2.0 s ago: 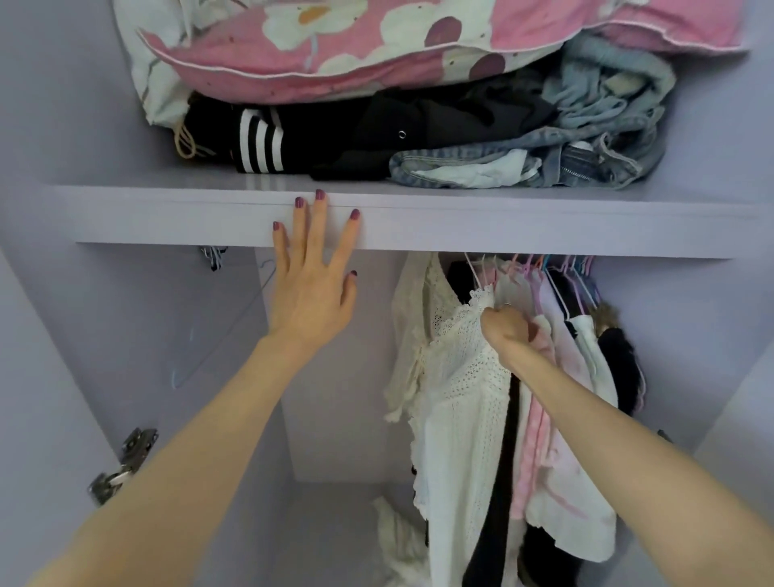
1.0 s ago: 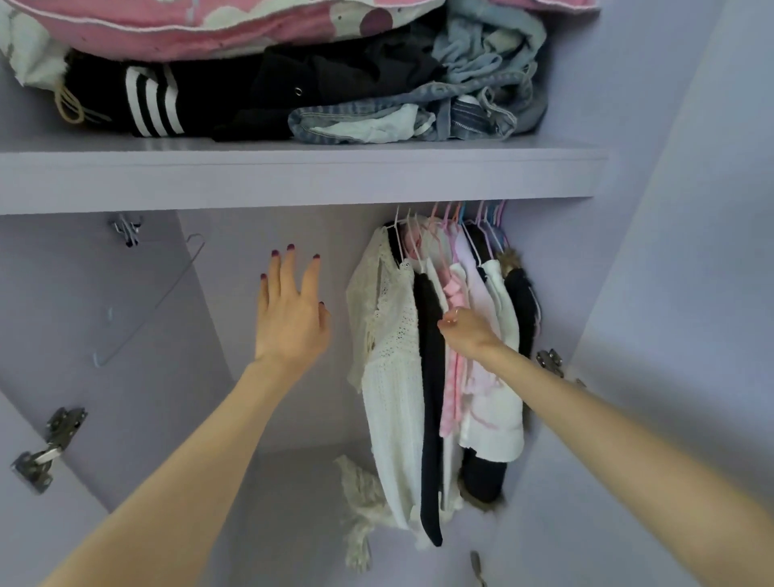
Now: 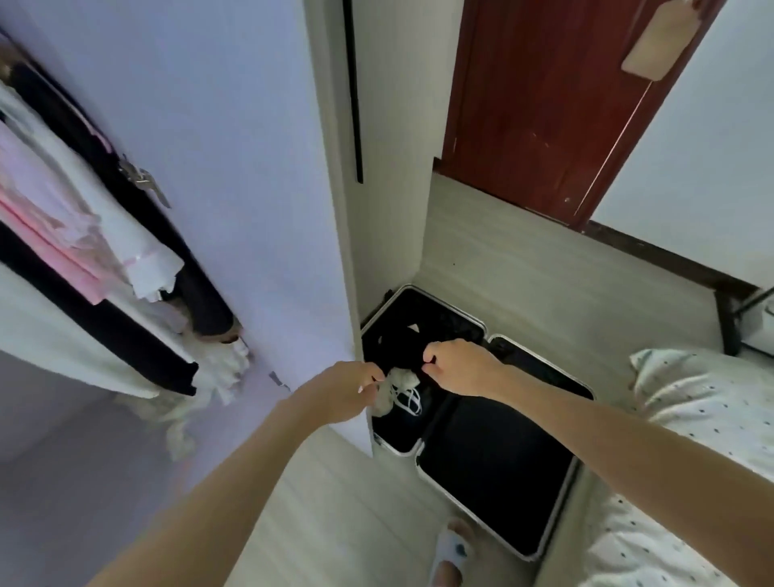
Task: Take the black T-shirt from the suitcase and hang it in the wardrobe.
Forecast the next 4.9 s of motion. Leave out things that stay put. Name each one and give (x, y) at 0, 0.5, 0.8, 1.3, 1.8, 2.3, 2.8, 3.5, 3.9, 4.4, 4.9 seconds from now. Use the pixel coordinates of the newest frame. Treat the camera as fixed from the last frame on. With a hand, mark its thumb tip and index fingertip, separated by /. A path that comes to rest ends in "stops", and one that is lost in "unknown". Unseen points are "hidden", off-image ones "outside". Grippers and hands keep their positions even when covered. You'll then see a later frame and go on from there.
black printed T-shirt: (409, 343) (409, 343) (409, 343) (409, 343) (409, 343) (414, 353) (438, 327) (498, 276) (509, 322) (86, 536) outside
left hand: (372, 380)/(383, 372) (431, 346)/(431, 344) (416, 351)/(416, 348) (395, 373)/(400, 349) (397, 366)/(398, 349) (397, 361)/(394, 357) (432, 304)/(432, 300) (487, 176)/(486, 171) (453, 167)/(468, 167) outside unknown
right hand: (424, 362)/(433, 362) (487, 322)/(485, 309) (471, 322)/(472, 312) (442, 351)/(442, 340) (437, 353)/(438, 343) (435, 357)/(434, 346) (439, 338)/(445, 309) (504, 212)/(498, 214) (487, 234)/(469, 246) outside/(18, 301) outside

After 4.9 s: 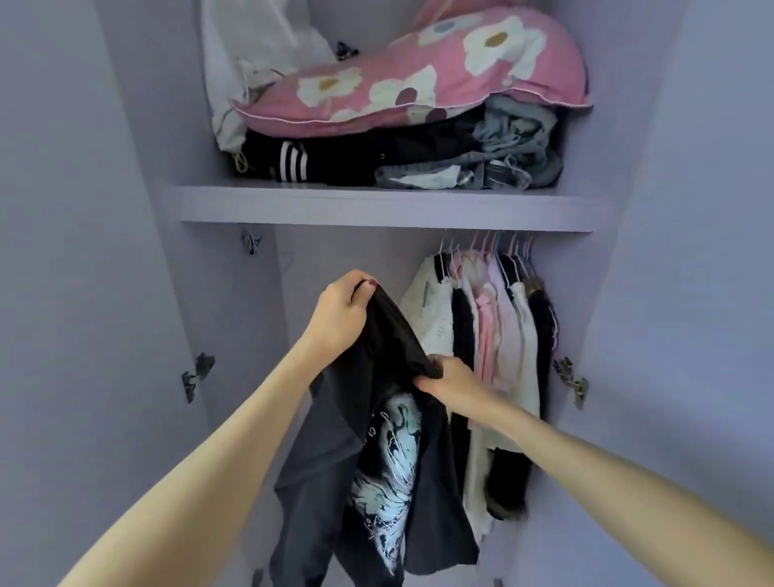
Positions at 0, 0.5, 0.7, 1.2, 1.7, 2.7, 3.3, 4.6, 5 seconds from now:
black printed T-shirt: (369, 448) (329, 350) (317, 349) (322, 350) (313, 342) (338, 353) (304, 373) (207, 349) (216, 348)
light blue wire hanger: (272, 266) (272, 266) (272, 266) (272, 266) (272, 266) (272, 266) (272, 266) (272, 266) (244, 275)
left hand: (365, 278)/(377, 285) (280, 261)/(287, 262) (276, 279)/(284, 276) (317, 332)/(319, 339) (315, 291)/(319, 294) (302, 346)/(306, 345) (273, 335)/(283, 325) (198, 321)/(211, 310) (200, 320)/(212, 310)
right hand: (412, 382)/(409, 376) (378, 305)/(382, 323) (367, 294)/(364, 305) (350, 291)/(353, 299) (331, 326)/(329, 340) (354, 313)/(342, 310) (327, 355)/(340, 348) (227, 285)/(227, 291) (238, 286)/(229, 282)

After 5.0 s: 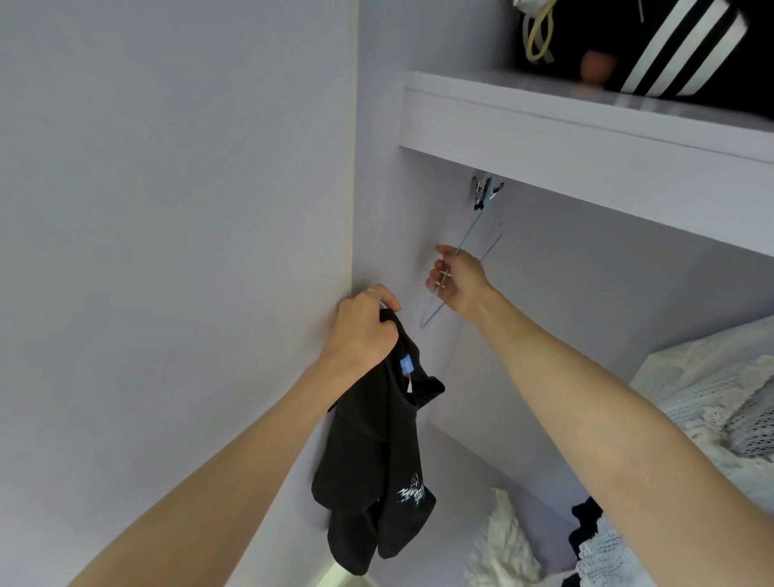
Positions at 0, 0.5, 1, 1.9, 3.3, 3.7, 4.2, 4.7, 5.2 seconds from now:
black printed T-shirt: (375, 442) (380, 453) (411, 476) (394, 571) (453, 513) (456, 484) (453, 488) (469, 508) (495, 527)
light blue wire hanger: (463, 260) (515, 267) (590, 394) (599, 516) (538, 423) (576, 387) (509, 356) (497, 388) (529, 407)
left hand: (375, 316)/(397, 303) (395, 326)/(406, 314) (432, 370)/(435, 355) (429, 438)/(425, 445) (515, 413)/(515, 401) (558, 374)/(566, 403) (476, 349)/(492, 379) (486, 390)/(488, 382) (517, 407)/(523, 415)
right hand: (443, 262)/(434, 251) (520, 283)/(509, 253) (579, 359)/(597, 382) (609, 476)/(589, 480) (575, 474)/(559, 483) (505, 512)/(495, 465) (574, 516)/(573, 501) (685, 508)/(658, 482) (626, 494)/(611, 437)

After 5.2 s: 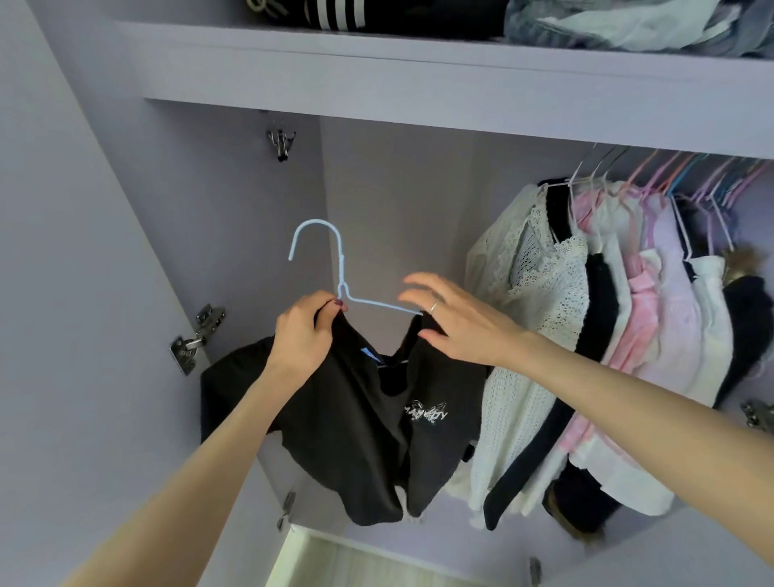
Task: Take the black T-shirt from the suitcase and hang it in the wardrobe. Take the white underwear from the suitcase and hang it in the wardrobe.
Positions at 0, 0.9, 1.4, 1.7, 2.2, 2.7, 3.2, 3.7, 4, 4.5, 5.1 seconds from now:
black printed T-shirt: (369, 411) (373, 411) (433, 394) (479, 350) (502, 323) (520, 334) (504, 329) stops
light blue wire hanger: (347, 300) (397, 264) (449, 246) (499, 190) (565, 210) (574, 207) (561, 193) stops
left hand: (330, 299)/(341, 305) (309, 290)/(315, 297) (378, 254)/(380, 215) (426, 181)/(445, 105) (413, 172)/(448, 92) (427, 207)/(454, 118) (517, 406)/(537, 377) outside outside outside outside
right hand: (420, 331)/(402, 297) (470, 311)/(510, 325) (504, 309)/(512, 316) (554, 254)/(557, 249) (575, 269)/(584, 263) (597, 282)/(597, 282) (655, 471)/(645, 444) outside unknown

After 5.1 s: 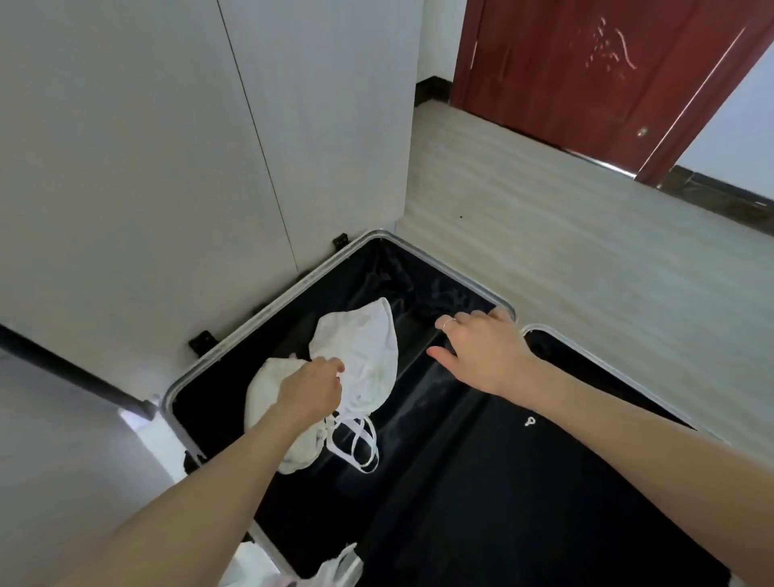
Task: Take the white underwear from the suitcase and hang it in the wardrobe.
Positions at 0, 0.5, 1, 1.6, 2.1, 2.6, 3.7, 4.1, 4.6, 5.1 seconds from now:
white strappy underwear: (360, 353) (360, 353) (357, 348) (410, 273) hidden hidden hidden hidden hidden hidden
left hand: (332, 374)/(341, 363) (359, 401)/(361, 382) (354, 362)/(353, 373) (401, 93)/(413, 111) unknown
right hand: (424, 344)/(436, 319) (396, 384)/(403, 358) (391, 379)/(396, 354) (441, 193)/(456, 145) unknown

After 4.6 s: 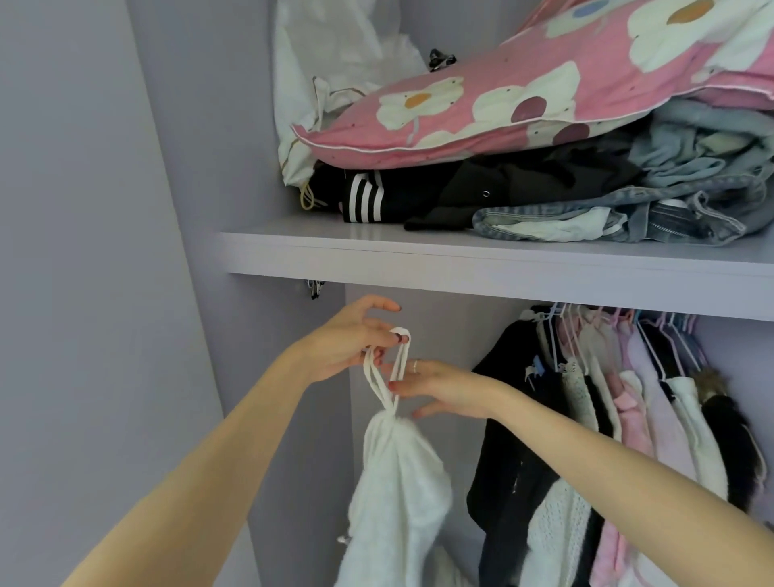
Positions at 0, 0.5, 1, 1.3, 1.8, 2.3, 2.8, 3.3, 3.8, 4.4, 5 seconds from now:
white strappy underwear: (393, 502) (320, 530) (276, 519) (276, 487) (307, 439) (294, 466) (297, 459) (302, 457) (297, 475) (292, 562) (303, 537)
metal clip hook: (317, 288) (317, 288) (317, 288) (317, 288) (315, 284) (324, 283) (326, 281) (338, 282) (337, 345) (322, 390) (312, 405)
left hand: (400, 343)/(406, 313) (307, 375)/(310, 386) (279, 360)/(283, 370) (286, 351)/(292, 357) (287, 341)/(295, 347) (291, 340)/(297, 349) (285, 344)/(291, 351) (289, 343)/(296, 351) (302, 362)/(303, 369) (298, 393)/(302, 404) (293, 404)/(291, 417)
right hand: (386, 387)/(373, 377) (334, 389)/(331, 391) (334, 359)/(329, 359) (322, 325)/(326, 313) (312, 290)/(311, 294) (322, 287)/(320, 293) (325, 285)/(324, 291) (345, 288)/(347, 286) (335, 354)/(335, 348) (324, 379)/(310, 398) (321, 388)/(322, 405)

